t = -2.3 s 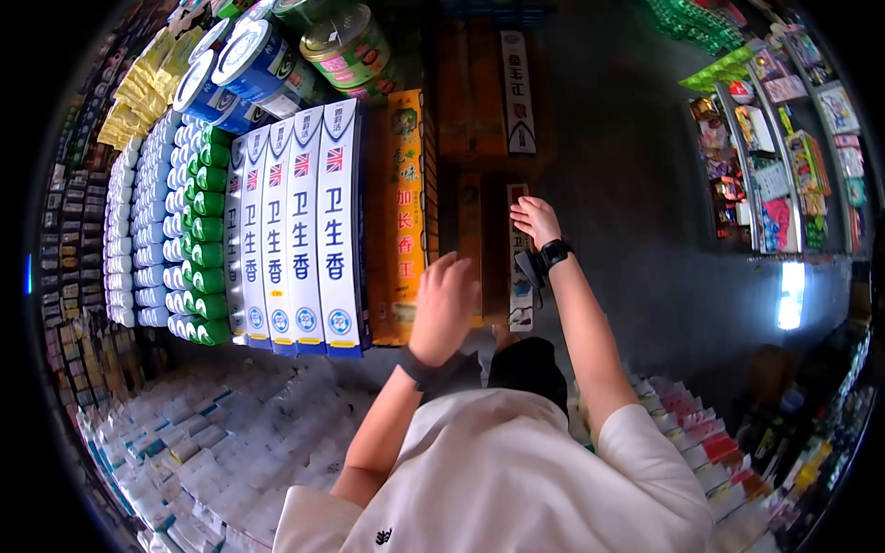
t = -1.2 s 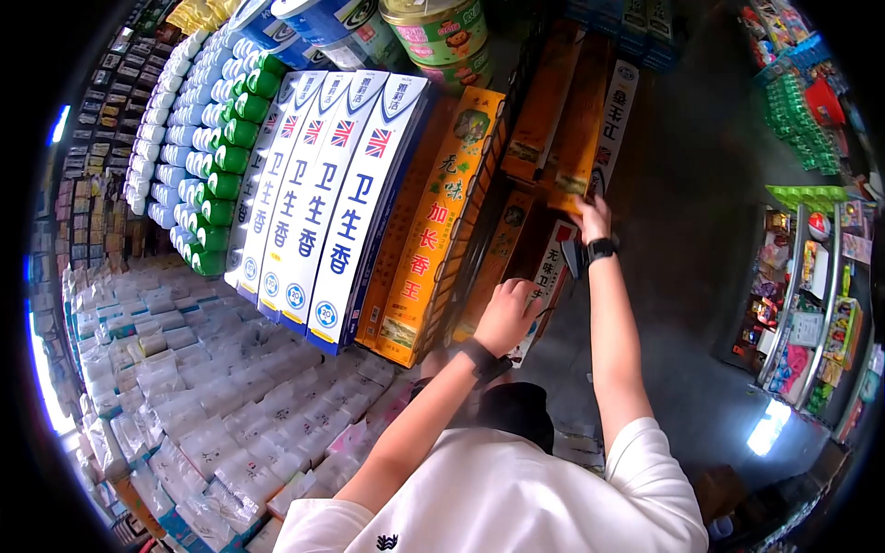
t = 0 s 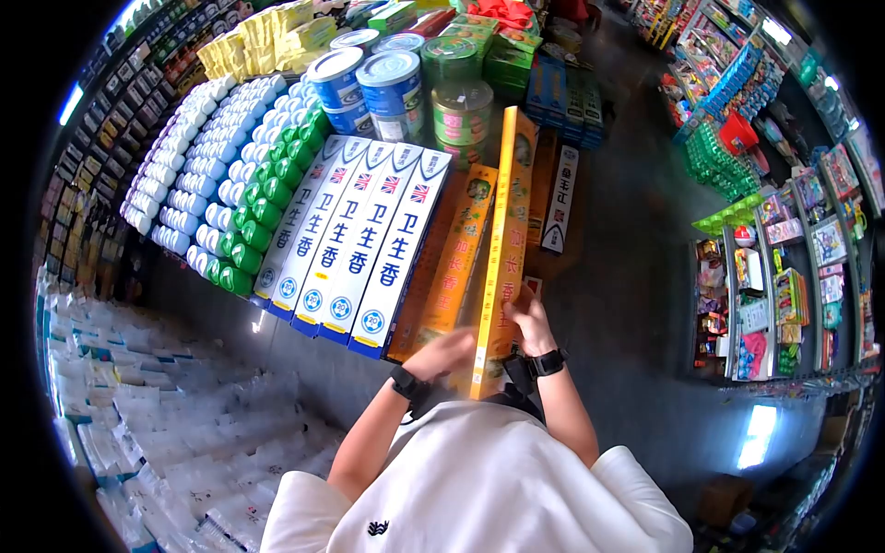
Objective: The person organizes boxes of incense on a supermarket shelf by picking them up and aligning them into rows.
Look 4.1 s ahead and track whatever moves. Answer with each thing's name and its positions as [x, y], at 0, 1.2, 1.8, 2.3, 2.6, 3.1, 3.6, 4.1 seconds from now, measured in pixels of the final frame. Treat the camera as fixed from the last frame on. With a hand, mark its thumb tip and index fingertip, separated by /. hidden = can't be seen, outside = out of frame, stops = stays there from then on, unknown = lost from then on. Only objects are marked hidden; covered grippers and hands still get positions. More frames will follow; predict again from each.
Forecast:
long orange incense box: [503, 249] [426, 251] stops
left hand: [471, 345]/[479, 334] [417, 334]/[414, 310] [400, 343]/[407, 320] [399, 342]/[407, 316] [394, 340]/[405, 315] stops
right hand: [504, 302]/[506, 280] [414, 276]/[429, 264] [408, 266]/[433, 243] [411, 268]/[432, 245] [425, 223]/[445, 220] [429, 182]/[455, 181] [428, 184]/[457, 181] [423, 230]/[441, 214]

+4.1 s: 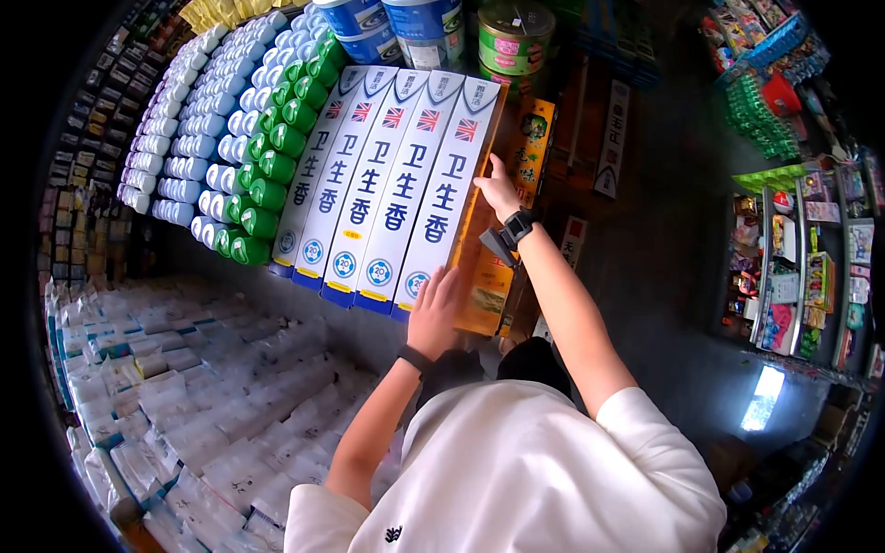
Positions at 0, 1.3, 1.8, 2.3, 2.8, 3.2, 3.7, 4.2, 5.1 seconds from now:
long orange incense box: hidden [594, 129] [594, 129] [593, 132] [605, 139] [618, 174] [619, 205] [598, 206] [560, 216]
right hand: [474, 176]/[492, 155] [608, 241]/[596, 242] [595, 196]/[596, 200] [593, 183]/[594, 183] [603, 208]/[604, 204] [616, 275]/[614, 265] [633, 279]/[627, 260] [589, 277]/[590, 263] [557, 289]/[553, 275]

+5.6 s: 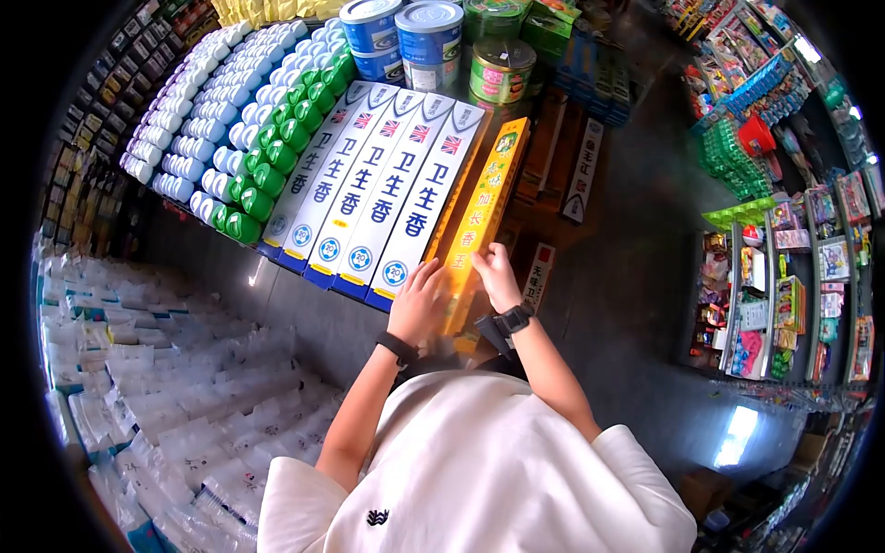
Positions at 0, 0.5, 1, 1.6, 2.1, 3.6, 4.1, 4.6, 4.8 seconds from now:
long orange incense box: [483, 217] [466, 206] [463, 206] stops
long orange incense box: hidden hidden [566, 158] [566, 158] [566, 158] [596, 207] [652, 269] [620, 239] [609, 242]
left hand: [445, 293]/[443, 269] [431, 300]/[437, 271] [434, 300]/[439, 269] [543, 280]/[549, 259] [555, 238]/[549, 230] [553, 294]/[555, 287] [568, 348]/[573, 342] [559, 332]/[553, 312] [547, 326]/[544, 311]
right hand: [472, 253]/[480, 246] [444, 242]/[454, 233] [459, 242]/[466, 229] [546, 240]/[546, 234] [564, 215]/[566, 221] [593, 300]/[579, 293] [617, 308]/[611, 291] [590, 293]/[591, 281] [587, 297]/[589, 284]

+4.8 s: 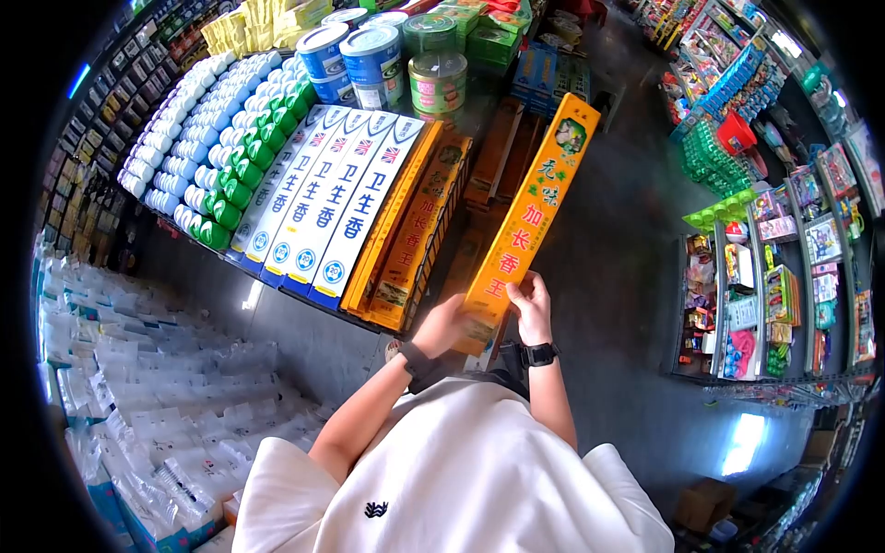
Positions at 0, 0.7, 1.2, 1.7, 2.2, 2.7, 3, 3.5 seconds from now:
long orange incense box: [528, 225] [505, 231] [434, 237] [396, 215] [392, 206] stops
left hand: [471, 317]/[470, 303] [459, 321]/[462, 310] [406, 313]/[396, 286] [372, 316]/[367, 290] [363, 310]/[361, 286] stops
right hand: [510, 284]/[516, 272] [499, 288]/[504, 276] [437, 271]/[446, 263] [396, 244]/[410, 240] [385, 243]/[407, 230] [381, 243]/[403, 228] [376, 244]/[396, 232] [395, 193]/[412, 167]

